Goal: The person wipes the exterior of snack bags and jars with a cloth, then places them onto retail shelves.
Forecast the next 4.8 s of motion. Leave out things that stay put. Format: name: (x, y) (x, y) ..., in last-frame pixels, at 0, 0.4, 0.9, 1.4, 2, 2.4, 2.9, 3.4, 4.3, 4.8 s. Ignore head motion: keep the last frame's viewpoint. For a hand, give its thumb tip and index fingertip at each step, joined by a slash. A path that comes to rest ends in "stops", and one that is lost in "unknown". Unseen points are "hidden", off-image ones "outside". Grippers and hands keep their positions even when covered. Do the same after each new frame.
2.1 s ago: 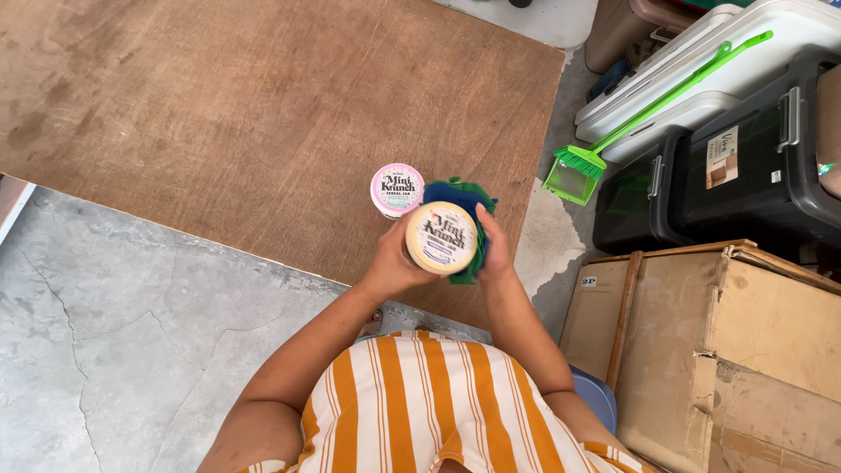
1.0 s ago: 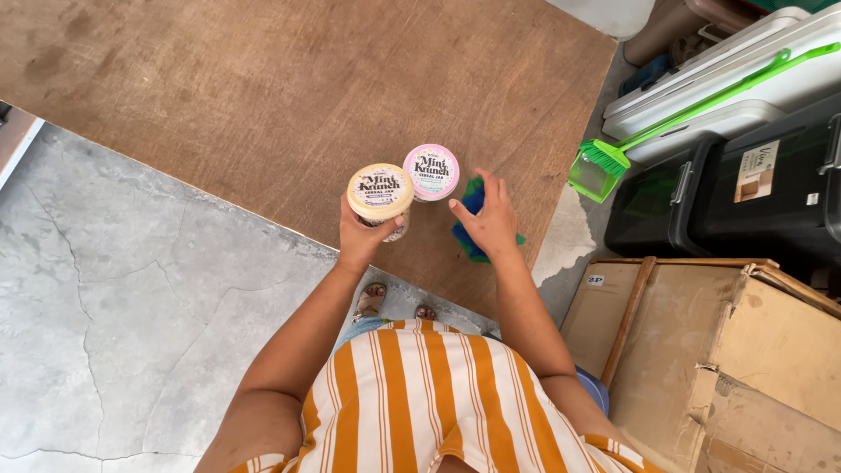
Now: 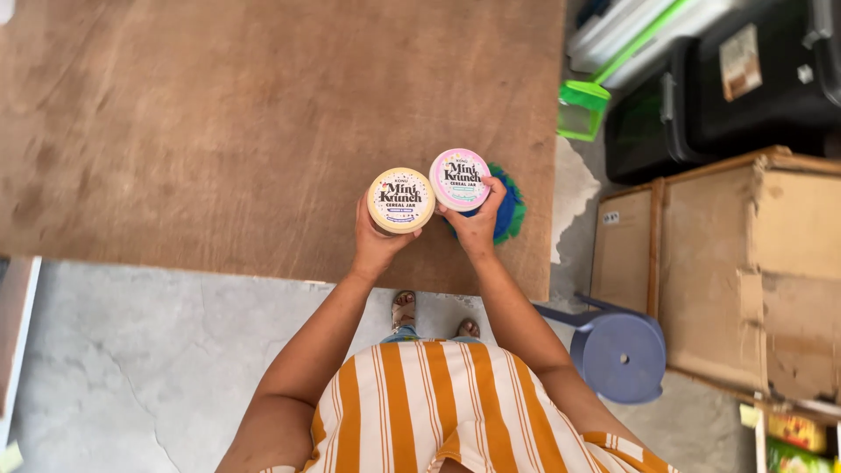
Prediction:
cream Mini Krunch cereal jar: (401, 202) (532, 243) (702, 427) outside outside outside outside outside outside outside
pink Mini Krunch cereal jar: (460, 181) (603, 266) outside outside outside outside outside outside outside outside
left hand: (420, 230)/(382, 185) (519, 277)/(520, 212) (645, 432)/(690, 389) outside outside outside outside outside outside outside
right hand: (438, 204)/(482, 177) (543, 268)/(604, 273) (648, 445)/outside outside outside outside outside outside outside outside

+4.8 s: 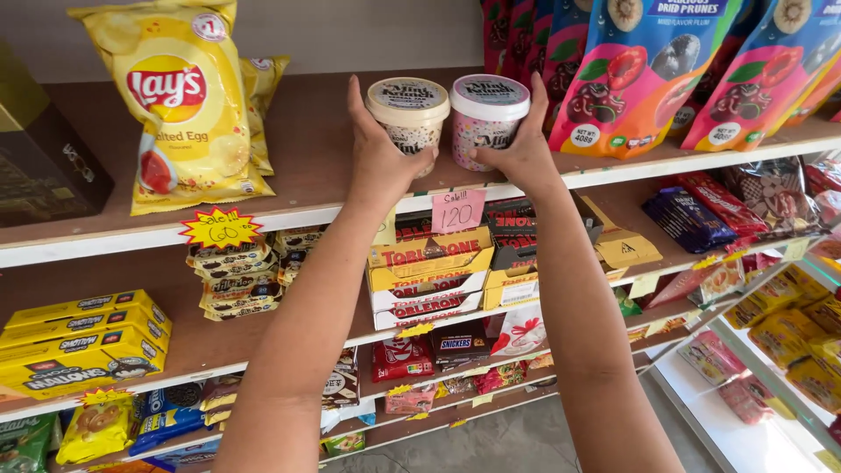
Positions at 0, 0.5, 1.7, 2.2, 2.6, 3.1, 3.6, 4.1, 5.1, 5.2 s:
cream Mini Krunch cereal jar: (409, 122) (411, 115) (444, 125) stops
pink Mini Krunch cereal jar: (488, 121) (487, 113) (528, 119) stops
Colorful Plum dried prunes bag: (637, 59) (637, 59) (637, 59) (585, 92) (542, 96) (546, 93) (536, 100) (508, 98) (537, 110) (533, 127)
left hand: (433, 148)/(348, 73) (439, 146)/(356, 69) (537, 191)/(511, 158) (585, 77)/(518, 46) (543, 69)/(499, 57) (588, 83)/(550, 36) (585, 100)/(537, 64) (545, 64)/(530, 58) (592, 131)/(568, 102) (589, 150)/(563, 116)
right hand: (472, 153)/(537, 68) (478, 150)/(537, 62) (557, 162)/(630, 115) (664, 151)/(706, 106) (619, 117)/(646, 75) (616, 91)/(604, 81) (633, 57)/(571, 63) (593, 53)/(565, 96) (666, 130)/(602, 102) (660, 147)/(599, 113)

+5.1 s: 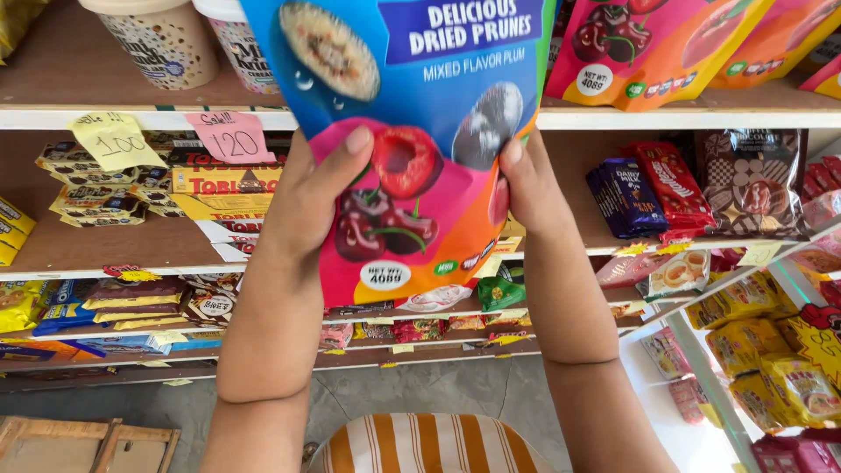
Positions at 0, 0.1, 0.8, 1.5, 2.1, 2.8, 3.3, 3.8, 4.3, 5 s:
Colorful Plum dried prunes bag: (410, 99) (404, 118) (324, 288) outside outside hidden hidden hidden hidden hidden
Colorful Plum dried prunes bag: hidden hidden (287, 106) outside hidden hidden hidden hidden hidden hidden
left hand: (361, 136)/(375, 94) (351, 159)/(368, 111) (263, 347)/(293, 299) outside outside unknown
right hand: (512, 150)/(483, 101) (506, 170)/(484, 115) (390, 346)/(401, 289) outside outside unknown

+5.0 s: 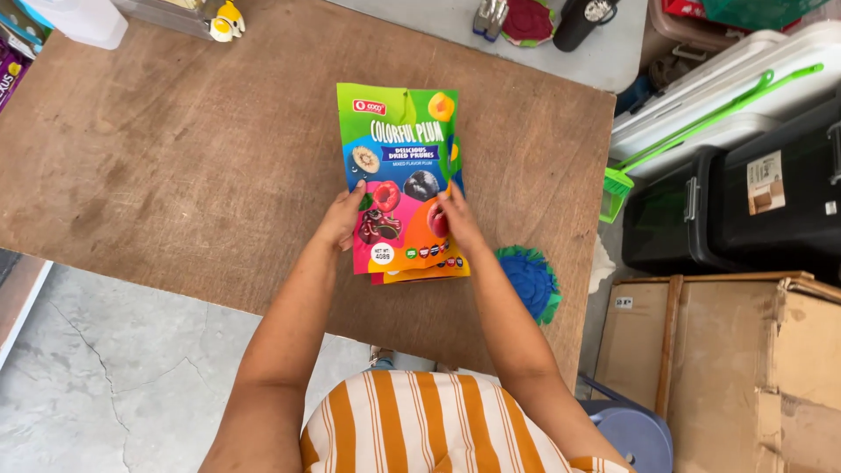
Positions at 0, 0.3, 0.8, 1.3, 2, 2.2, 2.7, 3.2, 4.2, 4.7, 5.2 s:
round blue and green cloth: (522, 285) (522, 285) (547, 327) (517, 284) (503, 275) (529, 270) (481, 281) (463, 281) (548, 276) (676, 229) (666, 213)
Colorful Plum dried prunes bag: (397, 179) (426, 185) (450, 237) (462, 272) (471, 271) (486, 288) (488, 292) (495, 290) (533, 259) (591, 198) (588, 194)
Colorful Plum dried prunes bag: (418, 217) (384, 200) stops
left hand: (363, 182)/(380, 187) (399, 189)/(416, 192) (439, 251)/(448, 245) (444, 300)/(451, 301) (405, 269)/(397, 270) (421, 298)/(415, 300) (419, 287)/(413, 297) (424, 279)/(421, 284) (504, 248)/(509, 259) (519, 223)/(518, 208) (528, 220)/(528, 213)
right hand: (436, 198)/(437, 183) (496, 251)/(506, 224) (531, 301)/(534, 293) (540, 256)/(541, 246) (486, 266)/(504, 238) (517, 255)/(537, 236) (462, 287)/(478, 252) (427, 296)/(439, 263) (531, 306)/(547, 281) (664, 209)/(654, 194) (658, 190)/(637, 175)

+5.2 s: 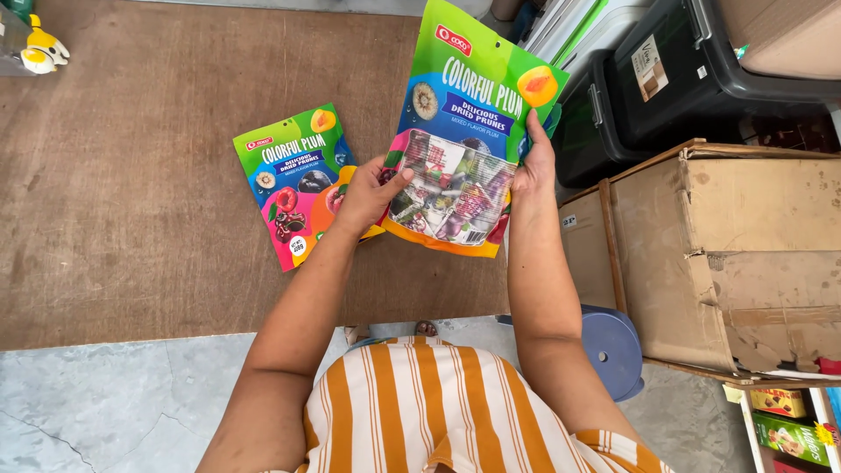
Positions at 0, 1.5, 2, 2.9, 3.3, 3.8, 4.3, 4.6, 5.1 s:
round blue and green cloth: (544, 129) (414, 239) (498, 183) (452, 217) (389, 237) (395, 222) (394, 204) (391, 211) (476, 196)
Colorful Plum dried prunes bag: (467, 131) (440, 227) (428, 241) (432, 235) (432, 234) (433, 231) (435, 225) (432, 226) (415, 225)
left hand: (411, 172)/(414, 165) (378, 221)/(385, 220) (375, 248)/(371, 258) (369, 248)/(373, 264) (367, 258)/(370, 257) (369, 249)/(370, 253) (371, 247)/(372, 250) (366, 248)/(368, 251) (360, 248)/(361, 252)
right hand: (532, 109)/(512, 100) (412, 264)/(410, 245) (491, 205)/(499, 178) (432, 229)/(442, 194) (377, 265)/(376, 230) (381, 241)/(379, 210) (378, 223)/(377, 190) (380, 232)/(376, 201) (457, 210)/(469, 182)

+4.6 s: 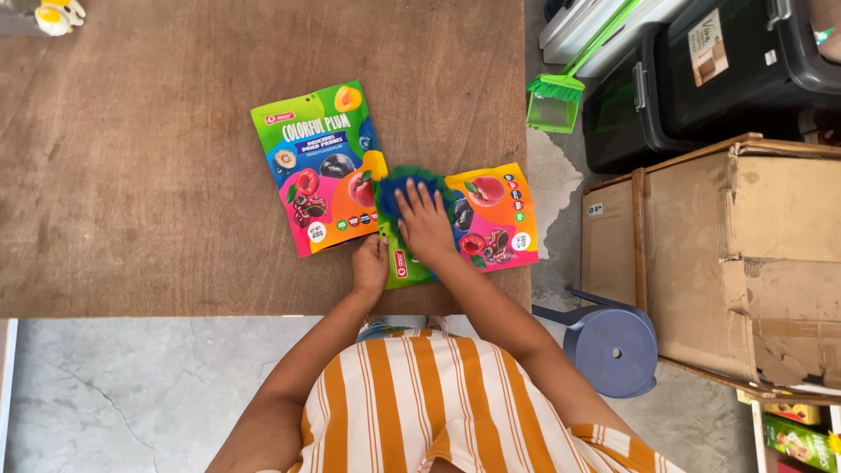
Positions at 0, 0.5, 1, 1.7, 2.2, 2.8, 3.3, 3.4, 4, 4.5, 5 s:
round blue and green cloth: (413, 201) (504, 192) (450, 235) (500, 199) (431, 233) (390, 282) (394, 222) (375, 220) (376, 127) (317, 169) (312, 179)
Colorful Plum dried prunes bag: (456, 223) (438, 221) (456, 212) (467, 213) (472, 218) (478, 233) stops
Colorful Plum dried prunes bag: (322, 168) (322, 168) (322, 168) (322, 168) (322, 168) (322, 168) (342, 178) (340, 181) (332, 181) stops
left hand: (385, 238)/(386, 241) (378, 237)/(379, 242) (435, 241)/(421, 206) (440, 249)/(430, 213) (408, 249)/(400, 249) (322, 246)/(317, 245) (307, 215)/(298, 211) (313, 211)/(309, 210) (307, 210)/(305, 213) (299, 213)/(296, 219) (298, 216)/(295, 215)
right hand: (400, 223)/(398, 190) (483, 205)/(498, 176) (438, 260)/(435, 229) (471, 223)/(488, 186) (416, 260)/(415, 226) (387, 302)/(387, 259) (402, 234)/(400, 211) (374, 232)/(373, 206) (356, 143)/(357, 116) (309, 201)/(292, 178) (304, 211)/(290, 184)

